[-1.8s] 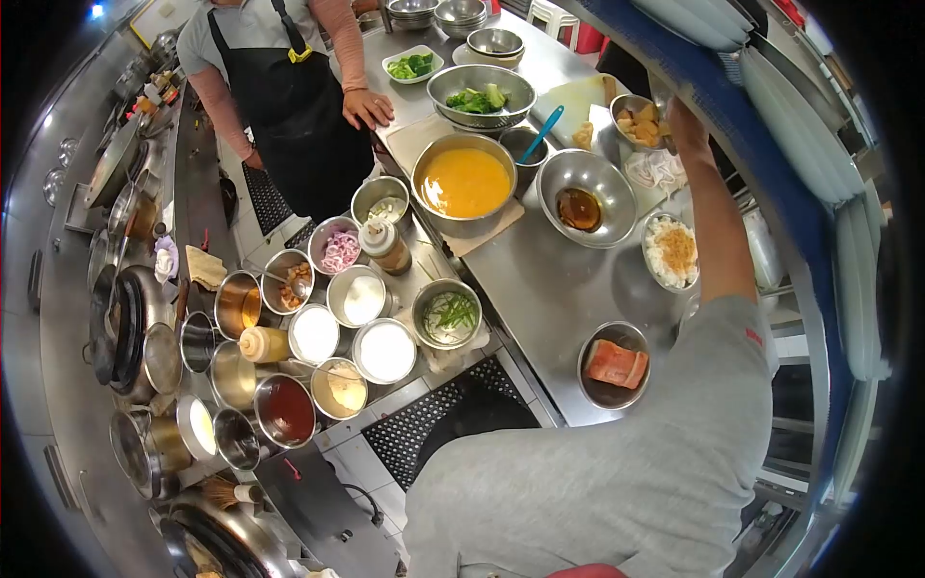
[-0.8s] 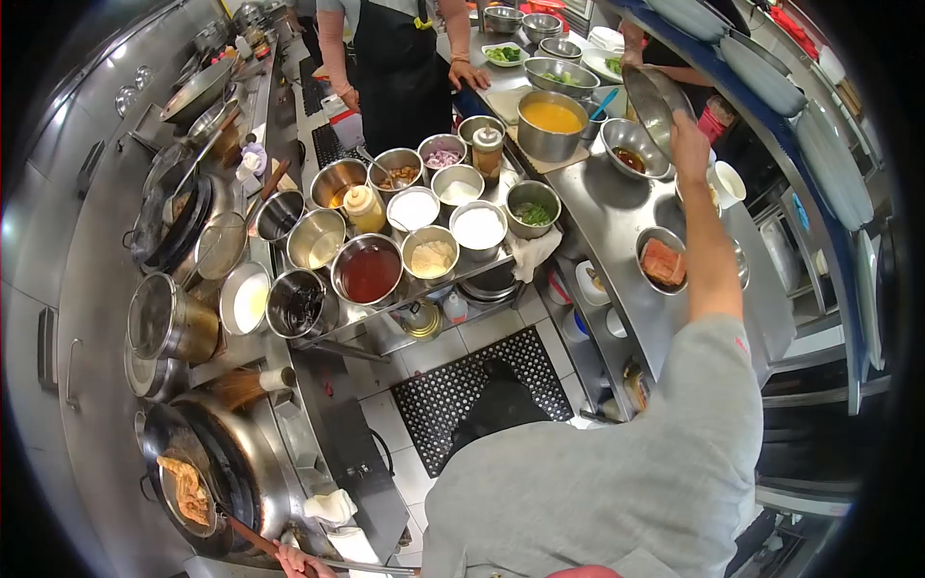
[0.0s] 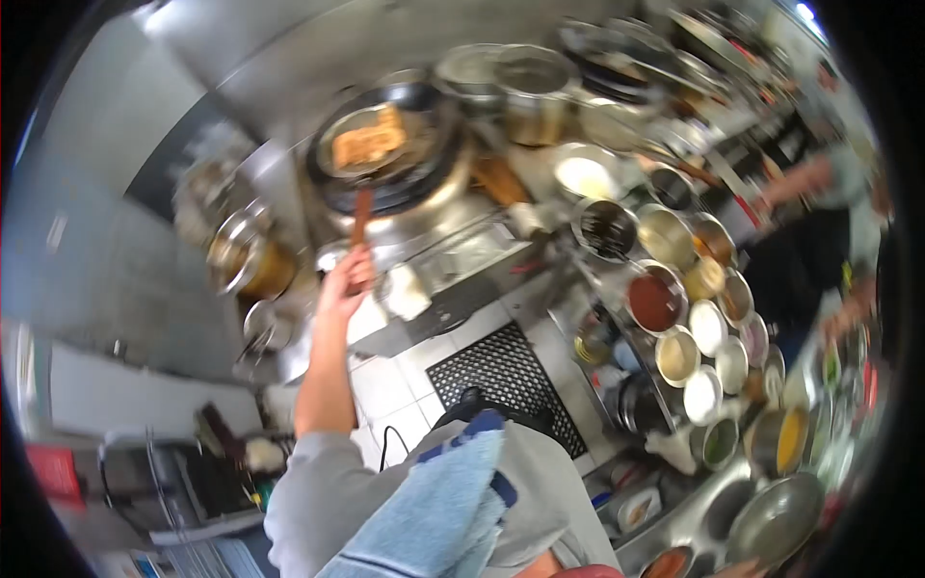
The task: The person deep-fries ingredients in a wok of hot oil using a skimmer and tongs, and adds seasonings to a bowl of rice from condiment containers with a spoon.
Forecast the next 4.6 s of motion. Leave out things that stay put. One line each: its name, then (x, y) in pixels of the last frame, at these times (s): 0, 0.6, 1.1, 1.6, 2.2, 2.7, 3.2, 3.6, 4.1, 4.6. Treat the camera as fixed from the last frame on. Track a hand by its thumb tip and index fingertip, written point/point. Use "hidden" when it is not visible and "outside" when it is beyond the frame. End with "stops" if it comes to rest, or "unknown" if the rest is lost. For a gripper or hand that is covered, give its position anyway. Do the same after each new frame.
large steel mixing bowl: (776, 522) (433, 113) (483, 158) (741, 513) (762, 522) hidden hidden hidden hidden hidden
wooden-handled wire skimmer: (369, 152) (346, 108) (326, 78) (332, 143) (295, 148) (276, 146) (297, 118) (342, 133) (339, 118) (356, 138)
golden battered fried pieces: (369, 140) (360, 99) (472, 163) (735, 510) (766, 521) hidden hidden hidden hidden hidden
left hand: (357, 249)/(366, 246) (329, 278)/(331, 264) (315, 271)/(311, 265) (320, 264)/(333, 261) (314, 242)/(311, 243) (284, 205)/(278, 203) (292, 215)/(291, 212) (345, 191)/(347, 192) (350, 189)/(355, 187) (376, 184)/(373, 184)
right hand: (764, 539)/(775, 537) (463, 110)/(465, 112) (531, 194)/(532, 203) (729, 564)/(729, 564) (746, 536)/(744, 538) (648, 277)/(657, 266) (569, 243)/(573, 232) (564, 246)/(563, 243) (579, 266)/(577, 265) (611, 312)/(609, 310)

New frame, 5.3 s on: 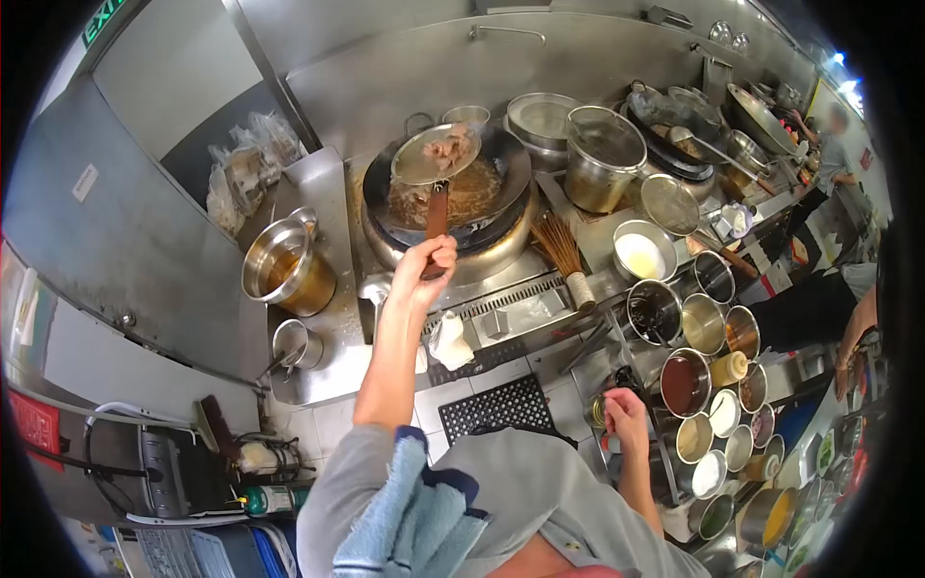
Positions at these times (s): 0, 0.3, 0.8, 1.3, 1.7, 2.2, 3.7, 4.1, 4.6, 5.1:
wooden-handled wire skimmer: (437, 165) (415, 179) (410, 202) (445, 172) (460, 180) (453, 13) (661, 85) (663, 83) (658, 95) (672, 93)
small brown meat pieces: (449, 147) (416, 177) (420, 198) (448, 165) (459, 172) (459, 3) (658, 83) (660, 81) (665, 84) (669, 87)
left hand: (440, 243)/(445, 245) (427, 254)/(430, 256) (402, 237)/(401, 238) (446, 247)/(447, 252) (476, 246)/(474, 250) (433, 106)/(444, 108) (653, 126)/(655, 125) (648, 121)/(649, 121) (645, 122)/(640, 120) (658, 123)/(656, 117)
right hand: (606, 405)/(605, 403) (592, 398)/(591, 397) (598, 402)/(596, 401) (635, 393)/(634, 391) (661, 376)/(658, 375) (664, 377)/(661, 374) (712, 411)/(710, 408) (714, 400)/(714, 397) (713, 381)/(713, 379) (714, 388)/(713, 387)

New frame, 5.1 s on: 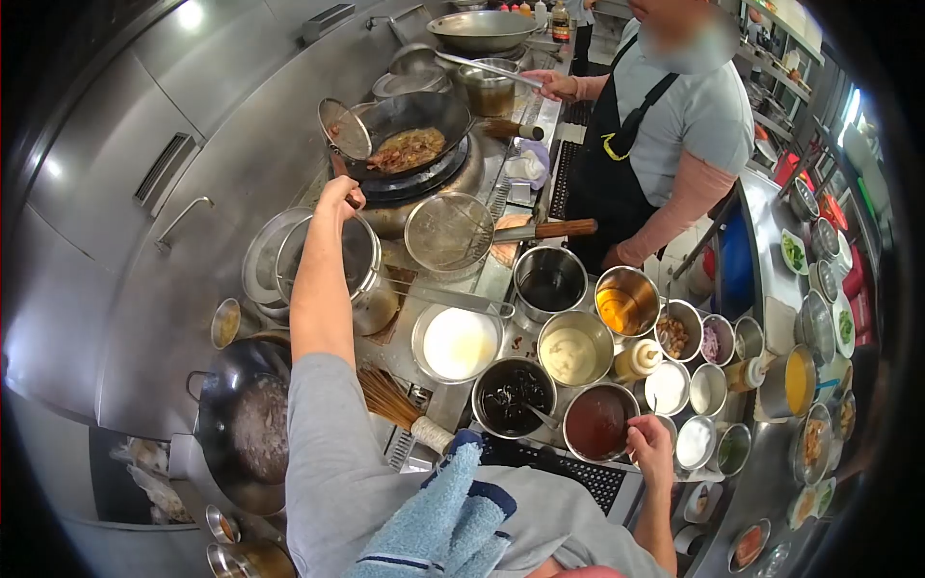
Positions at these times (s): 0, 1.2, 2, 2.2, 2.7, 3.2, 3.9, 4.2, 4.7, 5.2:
wooden-handled wire skimmer: (344, 134) (331, 139) (158, 392) (189, 477) (189, 448) (202, 462) (219, 574) stops
fine mesh strainer with metal handle: (351, 256) (351, 256) (351, 256) (351, 256) (315, 272) (237, 346) (254, 458) (239, 441) (260, 391) (237, 477)
left hand: (357, 183)/(349, 182) (344, 190)/(335, 190) (203, 544)/(206, 528) outside (246, 531)/(239, 529) (238, 525)/(238, 529) outside outside outside outside
right hand: (632, 429)/(631, 425) (629, 429)/(628, 424) (528, 492)/(522, 486) (487, 337)/(488, 334) (364, 382)/(370, 384) (309, 417)/(297, 406) (328, 463)/(318, 459) (329, 456)/(320, 440) (321, 390)/(310, 378) (313, 484)/(308, 478)

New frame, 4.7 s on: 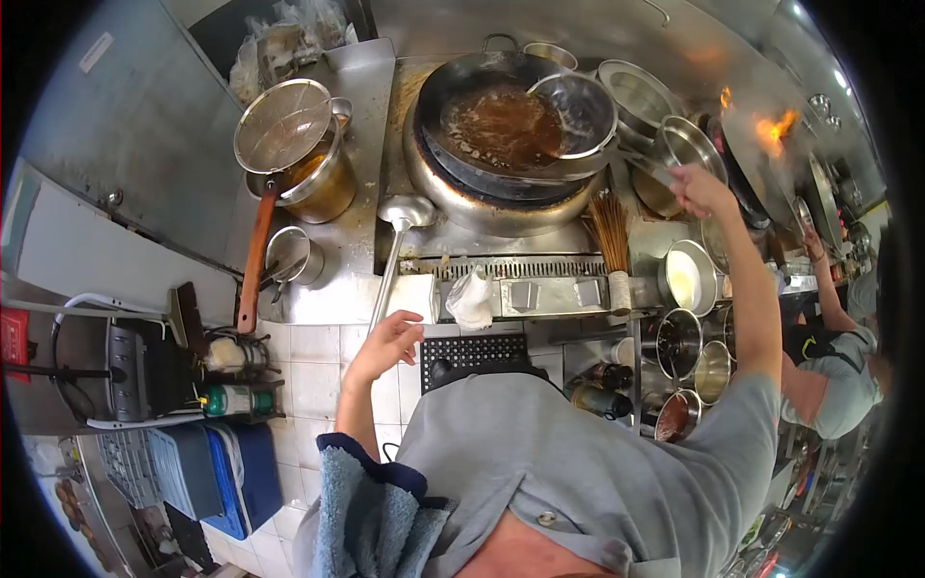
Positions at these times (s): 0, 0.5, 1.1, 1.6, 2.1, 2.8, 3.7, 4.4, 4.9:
fine mesh strainer with metal handle: (574, 116) (491, 112) (588, 65) (514, 125) (501, 93) (421, 56) (680, 129) (700, 154) (700, 154)
metal tongs: hidden hidden hidden hidden hidden hidden hidden (378, 430) (601, 560)
left hand: (419, 328)/(421, 321) (444, 330)/(444, 321) (454, 334)/(455, 328) (438, 344)/(441, 339) (429, 320)/(439, 313) (324, 283)/(313, 265) (270, 274)/(265, 270) (361, 456)/(359, 441) (583, 553)/(602, 541)
right hand: (674, 188)/(665, 173) (601, 204)/(589, 195) (683, 148)/(680, 129) (634, 216)/(621, 198) (576, 184)/(569, 170) (468, 41)/(469, 43) (732, 254)/(727, 256) (556, 451)/(550, 432) (581, 556)/(587, 544)

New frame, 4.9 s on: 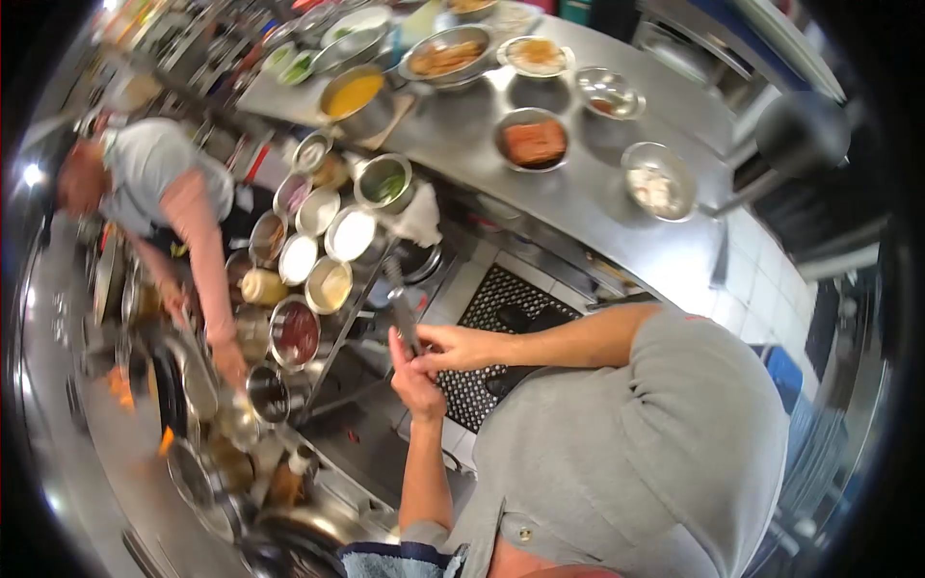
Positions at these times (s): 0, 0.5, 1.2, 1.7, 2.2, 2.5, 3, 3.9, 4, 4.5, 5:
metal tongs: (403, 311) (652, 197) (490, 291) (323, 513) outside outside outside (274, 433) (272, 453) (296, 475) (318, 521)
small steel bowl: (533, 140) (533, 140) (442, 351) (353, 551) outside outside outside (330, 479) (334, 484) (333, 528) (361, 553)
pork belly piece: (554, 139) (554, 139) (438, 321) (330, 536) outside outside outside outside outside outside hidden
pork belly piece: (541, 140) (541, 140) (440, 344) (346, 554) outside outside outside (343, 481) (349, 485) (324, 527) (350, 561)
pork belly piece: (528, 143) (528, 143) (443, 356) (359, 552) outside outside outside (333, 477) (337, 482) (338, 527) (370, 550)
pork belly piece: (515, 144) (515, 144) (446, 368) (369, 554) outside outside outside (322, 475) (326, 480) (349, 530) (380, 550)
left hand: (413, 357)/(395, 330) (496, 147)/(485, 147) (460, 376)/(453, 369) (387, 541)/(391, 541) outside outside outside (361, 494)/(359, 486) (365, 497)/(363, 491) (368, 520)/(371, 520) (390, 536)/(390, 537)
right hand: (413, 367)/(408, 354) (664, 228)/(656, 237) (527, 280)/(513, 269) (320, 493)/(304, 489) outside outside outside (299, 408)/(290, 399) (292, 422)/(286, 411) (294, 451)/(284, 448) (300, 501)/(290, 497)

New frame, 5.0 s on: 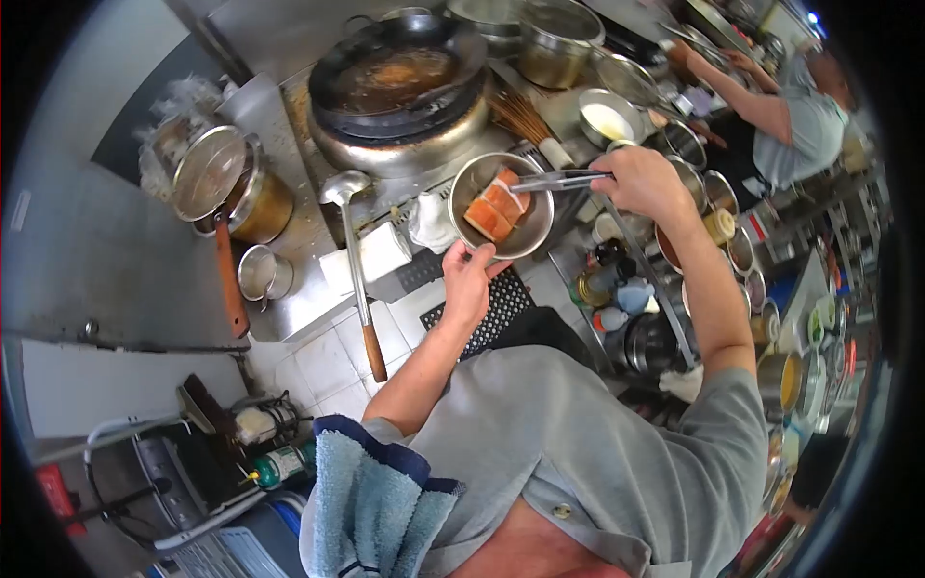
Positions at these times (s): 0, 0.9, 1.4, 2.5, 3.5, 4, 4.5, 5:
metal tongs: (558, 181) (486, 22) (429, 58) (449, 138) (463, 44) (466, 2) (491, 145) (436, 222)
small steel bowl: (500, 205) (440, 143) (438, 207) (400, 176) (411, 195) (405, 206) (391, 233) (392, 230)
pork belly piece: (507, 194) (438, 49) (413, 85) hidden hidden hidden hidden hidden
pork belly piece: (493, 215) (439, 150) (441, 214) (393, 175) (438, 66) (426, 67) hidden hidden
pork belly piece: (483, 224) (436, 159) (437, 225) (396, 202) (419, 196) (412, 209) (398, 240) (388, 239)
left hand: (491, 244)/(490, 243) (451, 177)/(448, 169) (453, 247)/(447, 237) (416, 214)/(413, 212) (423, 231)/(418, 222) (416, 246)/(409, 237) (401, 272)/(398, 278) (414, 269)/(413, 284)
right hand: (602, 187)/(603, 173) (535, 11)/(527, 4) (446, 44)/(443, 41) (493, 120)/(490, 108) (483, 34)/(496, 34) outside (545, 139)/(532, 117) (480, 224)/(478, 201)

